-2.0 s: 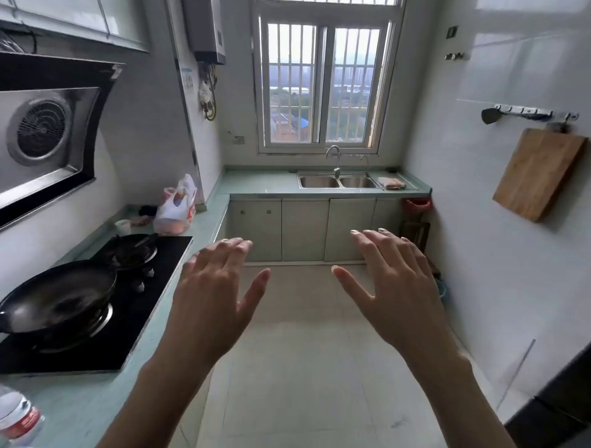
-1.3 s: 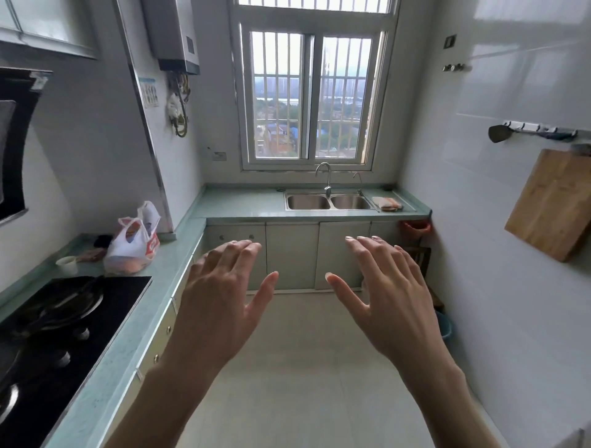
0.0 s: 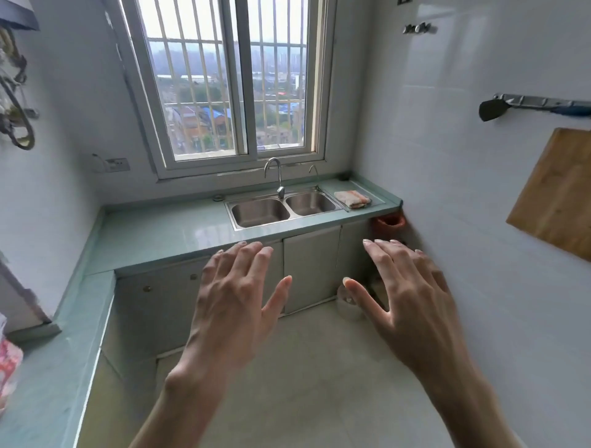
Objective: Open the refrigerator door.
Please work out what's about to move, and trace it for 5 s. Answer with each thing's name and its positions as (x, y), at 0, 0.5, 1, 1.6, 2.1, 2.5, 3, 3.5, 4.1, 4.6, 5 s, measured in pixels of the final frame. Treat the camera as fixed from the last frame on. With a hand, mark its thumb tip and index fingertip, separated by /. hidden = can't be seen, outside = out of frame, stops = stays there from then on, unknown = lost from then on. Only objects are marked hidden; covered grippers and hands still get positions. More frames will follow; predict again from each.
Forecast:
left hand: (285, 277)/(265, 252) (367, 207)/(354, 190) (458, 204)/(449, 188) (554, 207)/(553, 196) outside outside outside outside outside outside outside
right hand: (352, 279)/(371, 245) (417, 214)/(437, 197) (506, 214)/(537, 203) outside outside outside outside outside outside outside outside

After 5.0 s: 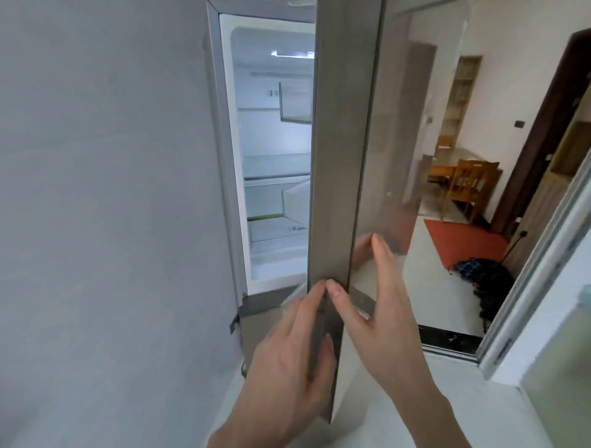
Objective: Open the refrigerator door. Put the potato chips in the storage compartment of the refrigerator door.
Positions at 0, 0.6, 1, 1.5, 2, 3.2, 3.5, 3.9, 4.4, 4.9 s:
steel refrigerator upper door: (379, 185) (579, 199) outside outside outside outside outside hidden hidden hidden
left hand: (327, 335)/(327, 277) (440, 291)/(412, 234) (553, 304)/(527, 243) outside outside/(590, 229) outside outside unknown
right hand: (334, 281)/(372, 233) (568, 333)/(540, 276) outside outside outside outside unknown

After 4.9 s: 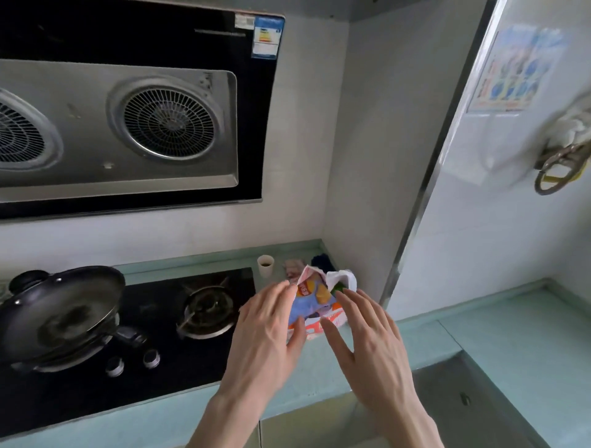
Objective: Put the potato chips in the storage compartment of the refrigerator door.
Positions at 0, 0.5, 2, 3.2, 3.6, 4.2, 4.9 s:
blue Lay's potato chip bag: (309, 297) (309, 297) (309, 282) (321, 254) (327, 239) (271, 234) hidden
left hand: (301, 318)/(295, 289) (314, 312)/(317, 303) (309, 283)/(305, 266) (309, 240)/(298, 234) (310, 230)/(309, 232) (233, 229)/(241, 220) unknown
right hand: (327, 320)/(337, 293) (321, 294)/(318, 281) (319, 277)/(315, 267) (325, 240)/(330, 228) (341, 206)/(342, 225) (285, 219)/(274, 221) unknown

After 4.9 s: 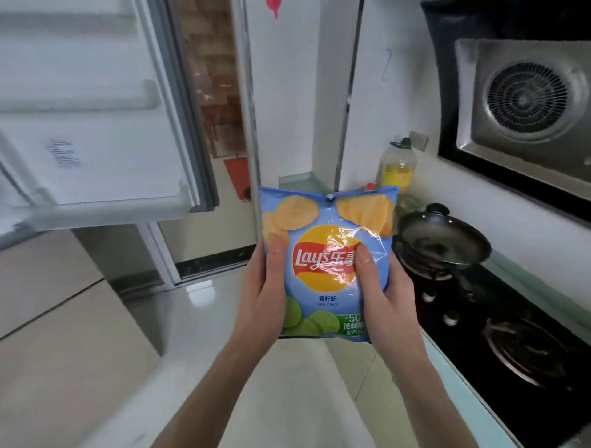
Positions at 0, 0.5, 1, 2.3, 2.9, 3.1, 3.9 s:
blue Lay's potato chip bag: (326, 265) (95, 237) (40, 189) (23, 154) (26, 171) (25, 171) (19, 163)
left hand: (279, 240)/(301, 234) (57, 233)/(102, 232) (6, 182)/(44, 189) (23, 163)/(34, 164) (41, 176)/(26, 169) (40, 178)/(27, 169) (148, 192)/(152, 173)
right hand: (359, 255)/(349, 243) (149, 227)/(147, 214) (74, 184)/(77, 179) (52, 158)/(68, 153) (55, 178)/(84, 189) (57, 175)/(85, 178) (163, 196)/(194, 175)

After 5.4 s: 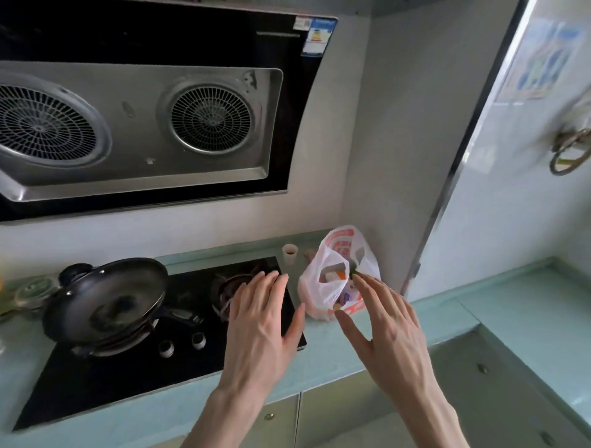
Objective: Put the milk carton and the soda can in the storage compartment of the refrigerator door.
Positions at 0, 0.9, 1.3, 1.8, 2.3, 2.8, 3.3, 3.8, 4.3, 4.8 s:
small white milk carton: hidden hidden hidden hidden (338, 269) (337, 276) (338, 272) (331, 239) (263, 269) outside
lavender soda can: hidden (352, 289) (352, 289) (352, 289) (352, 289) (349, 286) (353, 283) (357, 238) (298, 237) (116, 447)
white and red plastic shopping bag: (338, 274) (338, 274) (341, 265) (340, 275) (342, 280) (350, 269) (350, 269) (350, 269) (350, 269) hidden
left hand: (298, 304)/(281, 278) (342, 260)/(336, 246) (366, 238)/(358, 227) (359, 243)/(352, 242) (335, 273)/(331, 259) (337, 283)/(332, 267) (337, 280)/(332, 265) (341, 248)/(326, 234) (271, 274)/(245, 254) outside
right hand: (340, 311)/(353, 278) (360, 258)/(372, 246) (368, 246)/(375, 231) (368, 251)/(365, 240) (349, 269)/(350, 261) (348, 295)/(347, 277) (352, 291)/(352, 275) (356, 249)/(352, 234) (299, 250)/(293, 226) outside/(97, 410)

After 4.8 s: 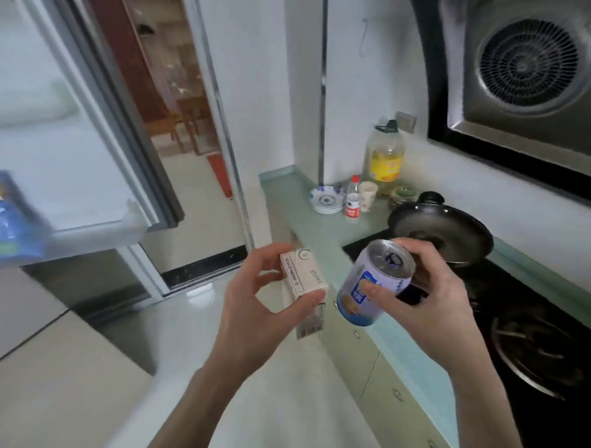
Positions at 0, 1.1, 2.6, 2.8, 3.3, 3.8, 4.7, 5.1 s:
small white milk carton: (304, 291) (10, 227) (46, 195) (57, 202) (71, 209) (70, 212) (40, 211) (40, 211)
lavender soda can: (374, 283) (72, 204) (83, 197) (85, 198) (91, 203) (98, 209) (95, 213) (95, 213)
left hand: (321, 295)/(295, 253) (18, 216)/outside (53, 188)/(34, 179) (68, 199)/(47, 187) (80, 204)/(65, 190) (76, 207)/(64, 196) (25, 218)/(27, 194) (68, 248)/(82, 217)
right hand: (366, 294)/(385, 256) (66, 212)/(87, 185) (75, 210)/(92, 185) (75, 210)/(94, 186) (80, 214)/(101, 193) (87, 221)/(111, 197) (53, 209)/(84, 184) (79, 260)/(121, 230)

